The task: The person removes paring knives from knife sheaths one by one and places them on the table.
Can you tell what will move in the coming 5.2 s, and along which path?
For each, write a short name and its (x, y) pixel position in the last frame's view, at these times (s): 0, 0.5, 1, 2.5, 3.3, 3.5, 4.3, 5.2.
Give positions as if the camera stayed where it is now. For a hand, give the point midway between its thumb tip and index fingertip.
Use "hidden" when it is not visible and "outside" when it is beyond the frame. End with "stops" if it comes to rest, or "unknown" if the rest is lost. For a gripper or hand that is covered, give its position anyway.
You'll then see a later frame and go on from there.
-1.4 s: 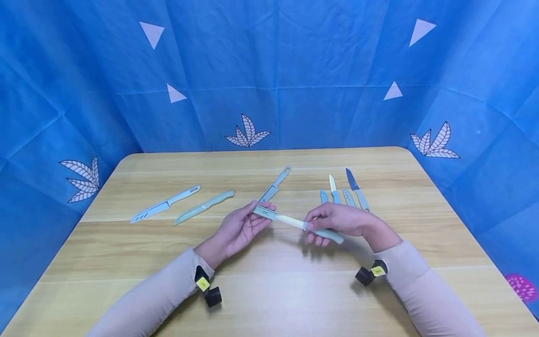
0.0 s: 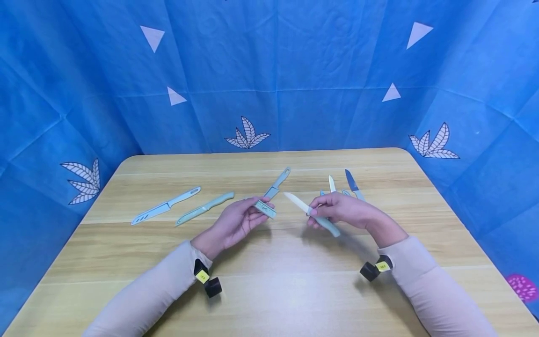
small mint-green paring knife: (312, 213) (312, 207) (312, 199) (311, 190) (311, 188) (311, 189) (311, 191) (312, 195)
short mint-green knife sheath: (265, 209) (266, 205) (268, 200) (283, 193) (290, 192) (292, 191) (300, 198) (302, 207)
left hand: (258, 198) (258, 195) (261, 190) (279, 184) (289, 182) (290, 182) (297, 188) (300, 198)
right hand: (308, 216) (307, 208) (305, 200) (306, 188) (305, 187) (305, 187) (306, 189) (307, 193)

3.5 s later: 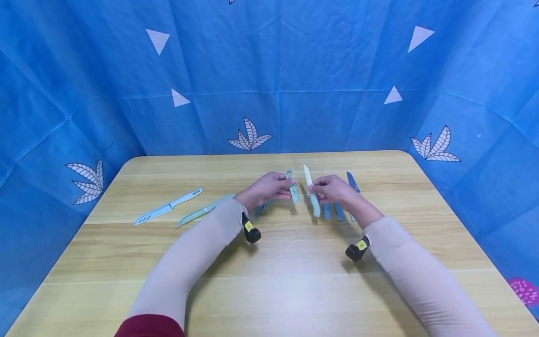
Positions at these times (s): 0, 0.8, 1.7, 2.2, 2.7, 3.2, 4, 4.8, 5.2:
small mint-green paring knife: (312, 190) (313, 192) (314, 196) (313, 198) stops
short mint-green knife sheath: (294, 193) (302, 200) (304, 208) stops
steel knife with slotted gray-green handle: (288, 174) (288, 174) (288, 174) (288, 174) (288, 174) (288, 174) (288, 174) (276, 188) (276, 189)
left hand: (292, 184) (298, 190) (302, 200) (301, 198) (299, 199) (298, 198) (290, 190) (274, 190) (270, 196)
right hand: (306, 189) (308, 190) (309, 195) (309, 197) (309, 198) (310, 197) (306, 190) (294, 188) (289, 186)

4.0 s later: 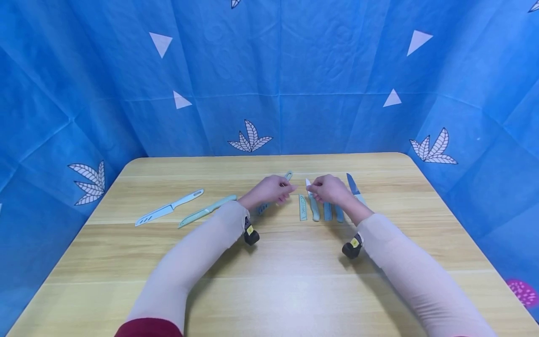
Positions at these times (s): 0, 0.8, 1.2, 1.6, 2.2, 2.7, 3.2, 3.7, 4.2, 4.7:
steel knife with slotted gray-green handle: (288, 176) (277, 190) (276, 190) (275, 189) stops
long gray-green vented knife sheath: (262, 209) (264, 206) (265, 205) (265, 200) (266, 191) (264, 191) (263, 192) (259, 195) (255, 193) (255, 193)
left hand: (290, 191) (275, 191) (271, 197) (268, 196) (262, 193) (261, 191) (261, 193) (261, 193) (260, 188) (260, 188)
right hand: (306, 191) (295, 189) (289, 187) (287, 185) (284, 181) (280, 181) (281, 186) stops

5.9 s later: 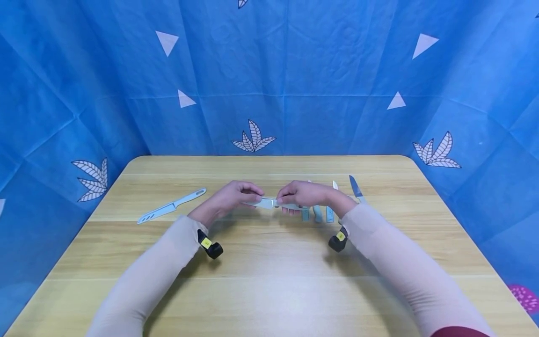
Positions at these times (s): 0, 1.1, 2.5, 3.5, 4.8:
steel knife with slotted gray-green handle: (276, 203) (278, 208) (279, 224) (279, 231) (280, 232)
long gray-green vented knife sheath: (260, 203) (262, 206) (260, 220) (260, 227) (260, 228)
left hand: (258, 197) (252, 202) (250, 209) (250, 215) (251, 216)
right hand: (276, 205) (277, 210) (274, 225) (276, 234) (277, 237)

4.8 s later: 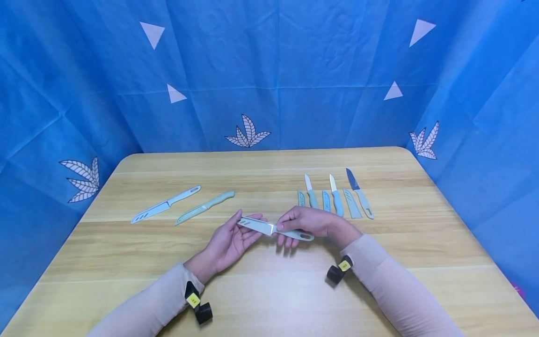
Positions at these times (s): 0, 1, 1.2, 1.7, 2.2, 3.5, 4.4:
steel knife with slotted gray-green handle: (275, 229) (279, 228) (280, 228) (282, 228) (284, 228) (290, 227) (293, 226)
right hand: (272, 234) (276, 233) (277, 233) (278, 232) (281, 232) (288, 231) (291, 231)

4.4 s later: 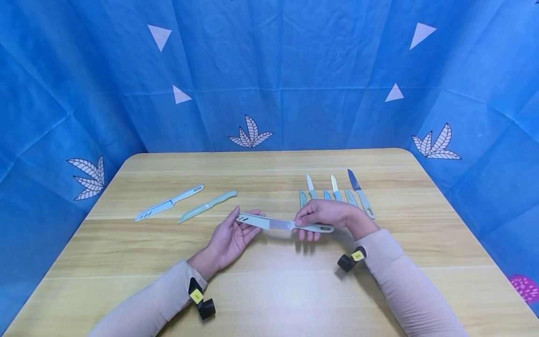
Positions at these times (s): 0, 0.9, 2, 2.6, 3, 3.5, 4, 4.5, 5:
steel knife with slotted gray-green handle: (295, 225) (298, 224) (301, 221) (304, 217) (304, 214) (303, 207) (306, 198) (304, 196) (301, 193)
long gray-green vented knife sheath: (253, 221) (251, 220) (245, 214) (243, 210) (244, 209) (244, 204) (245, 200) (246, 200) (249, 195)
left hand: (243, 209) (240, 208) (234, 203) (230, 201) (232, 200) (233, 195) (234, 190) (238, 188) (241, 183)
right hand: (292, 229) (295, 228) (300, 225) (303, 221) (304, 217) (303, 211) (302, 203) (300, 199) (297, 197)

